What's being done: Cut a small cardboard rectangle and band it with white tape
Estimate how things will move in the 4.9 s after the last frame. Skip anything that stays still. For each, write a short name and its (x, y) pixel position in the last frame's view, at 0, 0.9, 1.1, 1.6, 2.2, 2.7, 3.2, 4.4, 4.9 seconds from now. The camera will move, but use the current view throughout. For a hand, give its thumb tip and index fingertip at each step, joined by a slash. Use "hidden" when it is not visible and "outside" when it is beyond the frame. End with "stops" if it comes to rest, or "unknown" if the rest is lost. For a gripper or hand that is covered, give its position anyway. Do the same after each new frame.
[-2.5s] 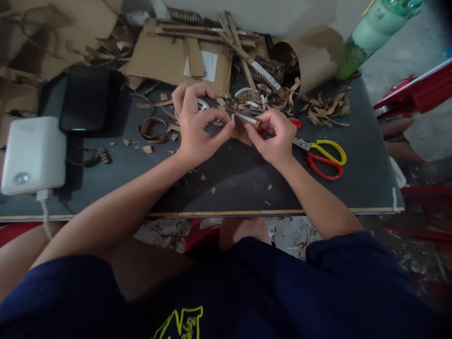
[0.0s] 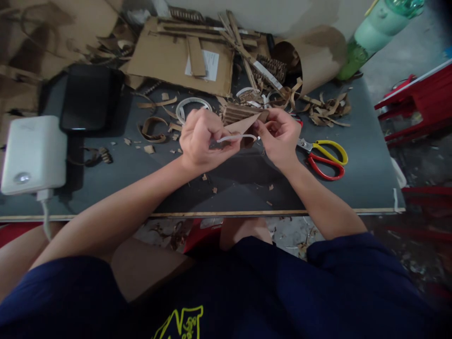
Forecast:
small corrugated cardboard rectangle: (239, 117) (242, 122) (242, 127) (239, 128) (235, 137) (231, 135) (236, 136) (200, 93) (228, 122)
white tape strip: (237, 137) (224, 86) (229, 85) (238, 87) (225, 82) (220, 80) (214, 89) (214, 120) hidden
brown paper liner sheet: (242, 124) (246, 126) (251, 123) (248, 122) (249, 128) (259, 124) (258, 122) (281, 90) (323, 121)
left hand: (245, 137)/(217, 147) (233, 127)/(227, 96) (240, 138)/(238, 117) (245, 142)/(235, 113) (232, 125)/(221, 110) (229, 120)/(211, 102) (240, 137)/(228, 92) (224, 115)/(219, 97) (227, 114)/(213, 88)
right hand: (253, 122)/(254, 117) (263, 117)/(263, 106) (249, 128)/(257, 131) (242, 143)/(239, 143) (250, 124)/(255, 138) (269, 110)/(267, 127) (269, 109)/(265, 127) (272, 115)/(272, 108) (244, 141)/(242, 115)

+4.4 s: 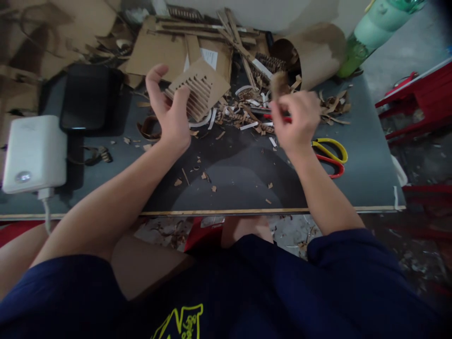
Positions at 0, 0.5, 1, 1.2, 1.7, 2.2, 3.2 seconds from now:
small corrugated cardboard rectangle: (198, 91) (227, 120) (227, 116) (226, 122) (229, 126) (228, 128) (223, 110)
brown paper liner sheet: (279, 88) (321, 119) stops
left hand: (222, 113)/(217, 95) (225, 112)/(211, 86) (236, 128)/(231, 130) (232, 130)/(229, 135) (234, 134)/(219, 142) (233, 136)/(229, 142) (231, 128)/(223, 145)
right hand: (271, 113)/(271, 106) (243, 139)/(240, 113) (246, 133)/(242, 118) (239, 142)/(239, 134) (236, 144)/(233, 147) (237, 145)/(235, 134) (244, 130)/(242, 128)

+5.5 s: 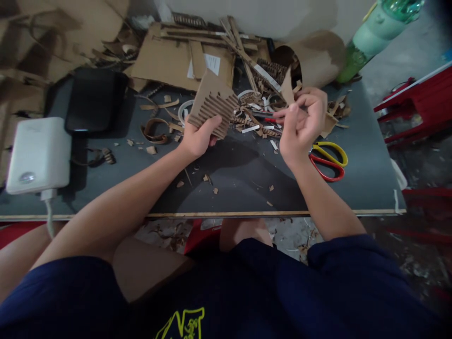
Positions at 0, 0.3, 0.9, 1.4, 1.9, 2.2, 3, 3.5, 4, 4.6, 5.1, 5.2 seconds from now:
small corrugated cardboard rectangle: (213, 105) (230, 117) (237, 132) (236, 148) (235, 148) (234, 149) (238, 151) (240, 152) (236, 145) (235, 144) (234, 146) (233, 147)
small brown paper scrap: hidden (298, 102) (307, 115) stops
left hand: (221, 115)/(215, 131) (234, 134)/(223, 142) (239, 150)/(218, 152) (240, 154)/(224, 161) (241, 155)/(224, 161) (240, 155)/(224, 160) (246, 158)/(229, 162) (248, 159)/(240, 162) (243, 154)/(228, 157) (239, 151)/(226, 158) (237, 150)/(227, 155) (236, 150)/(227, 155)

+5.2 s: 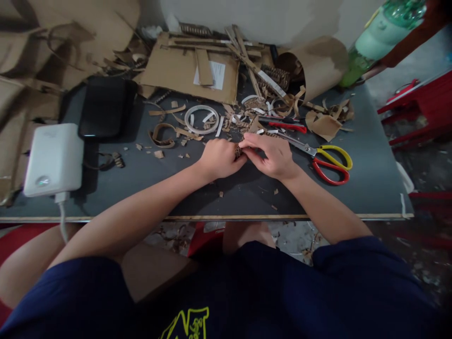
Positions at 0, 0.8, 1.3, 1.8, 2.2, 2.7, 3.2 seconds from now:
left hand: (241, 153)/(232, 157) (243, 158)/(231, 159) (245, 158)/(231, 162) (245, 160)/(231, 163) (242, 165)/(229, 164) stops
right hand: (248, 148)/(245, 134) (249, 151)/(249, 127) (248, 151)/(243, 144) (250, 153)/(244, 148) (249, 155)/(241, 155) (251, 155)/(235, 157) (251, 154)/(237, 151)

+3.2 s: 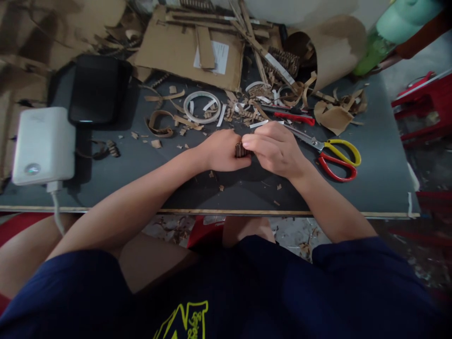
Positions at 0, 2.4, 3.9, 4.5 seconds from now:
small corrugated cardboard rectangle: (241, 149) (241, 138) (248, 135) (253, 137)
left hand: (247, 159)/(232, 157) (251, 150)/(235, 151) (243, 146)/(228, 145) (250, 151)/(229, 154)
right hand: (254, 147)/(240, 143) (251, 140)/(248, 126) (273, 120)/(281, 112) (280, 122)/(280, 124)

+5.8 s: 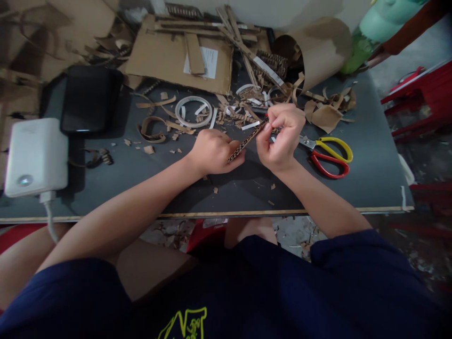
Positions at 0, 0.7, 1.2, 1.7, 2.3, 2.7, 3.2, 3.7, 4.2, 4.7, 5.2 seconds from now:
small corrugated cardboard rectangle: (246, 142) (240, 136) (239, 138) (243, 138) (237, 136) (238, 137) (245, 137) (237, 132) (241, 135) (237, 130) (237, 124)
left hand: (243, 152)/(228, 154) (240, 148)/(225, 153) (238, 151)/(223, 153) (240, 148)/(226, 152) (238, 146)/(222, 150) (240, 144)/(223, 150) (240, 145)/(228, 148) (238, 144)/(220, 150) (239, 146)/(224, 151) (237, 142)/(220, 150) (236, 140)/(218, 146)
right hand: (269, 126)/(267, 128) (262, 124)/(276, 117) (261, 125)/(271, 112) (266, 123)/(265, 120) (258, 126)/(272, 119) (261, 123)/(267, 116) (262, 122)/(265, 114) (258, 120)/(270, 108) (252, 123)/(262, 114) (255, 121)/(264, 109) (250, 123)/(262, 106)

